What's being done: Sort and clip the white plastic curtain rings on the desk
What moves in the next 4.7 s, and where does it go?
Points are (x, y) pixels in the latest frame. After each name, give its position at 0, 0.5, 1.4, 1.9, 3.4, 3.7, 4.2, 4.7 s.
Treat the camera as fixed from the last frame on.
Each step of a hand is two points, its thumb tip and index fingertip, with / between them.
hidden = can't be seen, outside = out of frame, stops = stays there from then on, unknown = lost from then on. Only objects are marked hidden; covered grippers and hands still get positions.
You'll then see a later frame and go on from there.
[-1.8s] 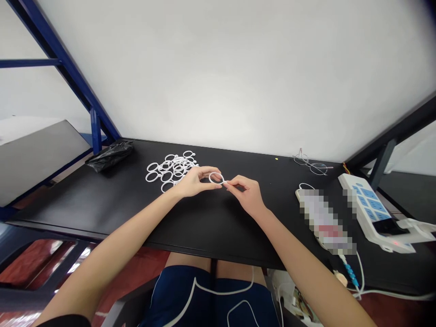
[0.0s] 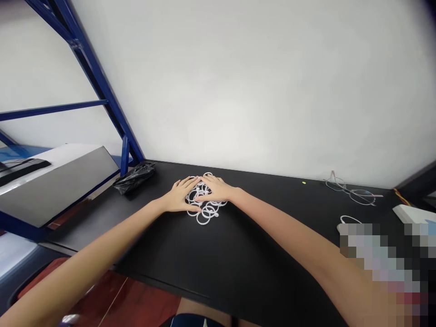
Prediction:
pile of white curtain rings: (204, 196) (254, 207) (265, 208) stops
left hand: (199, 211)/(201, 179) (252, 219)/(251, 185) (226, 177)/(231, 176) (220, 176)/(226, 178) (226, 186)/(220, 178) (224, 177)/(229, 177) (221, 174)/(232, 174) (212, 167)/(239, 176)
right hand: (195, 203)/(198, 178) (246, 208)/(244, 182) (258, 177)/(265, 162) (249, 201)/(244, 198) (254, 183)/(250, 180) (241, 181)/(240, 177) (243, 176)/(242, 177) (248, 192)/(247, 193)

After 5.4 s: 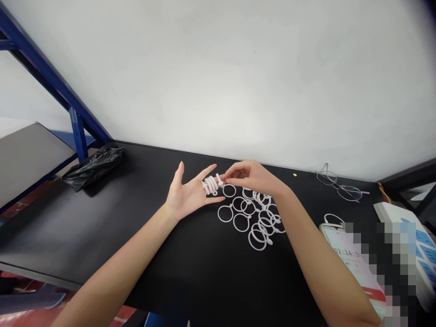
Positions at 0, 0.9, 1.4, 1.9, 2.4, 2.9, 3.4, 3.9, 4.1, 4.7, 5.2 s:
bunch of white curtain rings: (212, 184) (210, 186) (208, 185) (207, 187) (218, 197) (208, 187) (207, 190) (202, 184) (205, 183) (198, 195) (191, 196)
left hand: (185, 161)/(218, 165) (175, 159)/(220, 166) (174, 160)/(218, 165) (171, 158)/(223, 172) (207, 187)/(241, 214) (213, 213)/(236, 211) (188, 175)/(205, 220) (204, 187)/(200, 178) (210, 186)/(208, 172) (208, 199)/(215, 190) (207, 206)/(210, 199)
right hand: (227, 182)/(223, 181) (215, 196)/(216, 160) (214, 188)/(223, 155) (211, 193)/(215, 156) (208, 188)/(211, 165) (205, 195)/(194, 184) (217, 206)/(201, 182) (201, 197)/(202, 189) (196, 198)/(201, 191) (191, 199)/(190, 210) (181, 209)/(182, 222)

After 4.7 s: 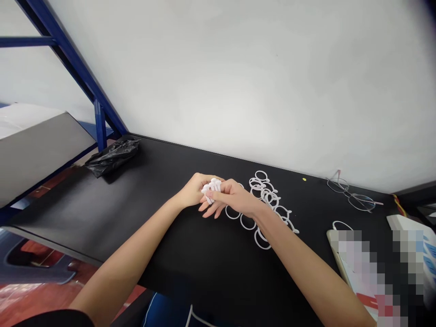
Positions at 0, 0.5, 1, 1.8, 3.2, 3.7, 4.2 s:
bunch of white curtain rings: (212, 189) (208, 188) (216, 189) (212, 186) (176, 177) (172, 177) (169, 180)
left hand: (218, 195)/(225, 187) (220, 200)/(221, 194) (217, 190)/(227, 177) (229, 193)/(220, 200) (177, 179)/(170, 178) (176, 173)/(171, 165) (259, 198)/(262, 191)
right hand: (205, 193)/(202, 203) (197, 200)/(195, 212) (213, 189)/(214, 207) (205, 204)/(207, 224) (262, 175)/(261, 173) (267, 175)/(267, 174) (273, 169)/(273, 171)

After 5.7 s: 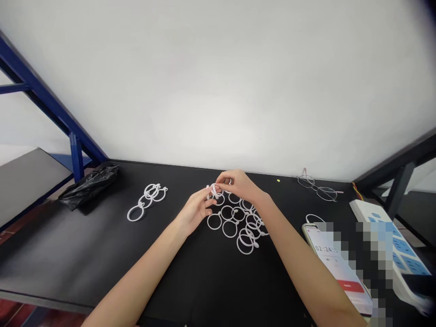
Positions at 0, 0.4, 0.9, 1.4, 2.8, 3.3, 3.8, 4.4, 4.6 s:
bunch of white curtain rings: (213, 191) (204, 193) (209, 195) (210, 190) (202, 190) (201, 189) (207, 192) (208, 197) (206, 204)
left hand: (212, 187)/(219, 188) (208, 186)/(215, 187) (213, 188)/(222, 193) (217, 193)/(225, 193) (199, 179)/(219, 188) (196, 178)/(211, 182) (223, 201)/(233, 204) (214, 204)/(221, 214) (206, 212)/(211, 225)
right hand: (216, 185)/(216, 188) (226, 178)/(225, 180) (228, 182)/(231, 185) (227, 187)/(228, 188) (220, 182)/(221, 184) (211, 178)/(211, 184) (200, 199)/(193, 195) (214, 206)/(198, 190) (214, 216)/(206, 201)

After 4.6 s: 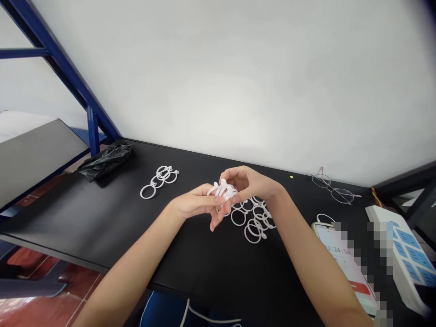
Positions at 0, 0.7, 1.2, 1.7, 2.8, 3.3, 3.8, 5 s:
bunch of white curtain rings: (223, 191) (217, 183) (214, 186) (207, 184) (214, 182) (207, 181) (210, 180) (168, 197)
left hand: (224, 198)/(226, 211) (221, 189)/(214, 183) (224, 182)/(229, 172) (219, 187)/(223, 173) (212, 186)/(220, 187) (217, 184)/(208, 192) (209, 187)/(207, 191) (209, 204)/(212, 200)
right hand: (231, 203)/(222, 188) (217, 187)/(213, 191) (210, 181)/(211, 190) (202, 201)/(201, 193) (207, 193)/(208, 202) (201, 199)/(200, 204) (210, 189)/(205, 191) (249, 193)/(246, 190)

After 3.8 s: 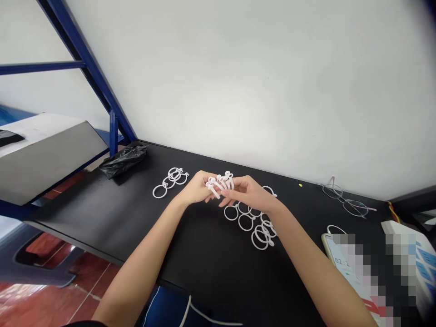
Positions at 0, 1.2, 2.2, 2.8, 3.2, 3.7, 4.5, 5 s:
bunch of white curtain rings: (220, 183) (179, 198) stops
bunch of white curtain rings: hidden hidden (245, 205) (226, 190) (224, 189) (227, 188) (228, 190) (232, 196)
left hand: (218, 190)/(217, 194) (218, 207)/(221, 204) (245, 214)/(243, 215) (228, 184)/(232, 189) (225, 183)/(231, 184) (238, 189)/(241, 196) (240, 194)/(243, 194) (246, 208)/(251, 206)
right hand: (221, 192)/(215, 194) (257, 199)/(253, 196) (268, 196)/(270, 197) (249, 191)/(251, 193) (237, 195)/(231, 192) (256, 203)/(252, 201) (241, 182)/(237, 180) (231, 181)/(227, 193)

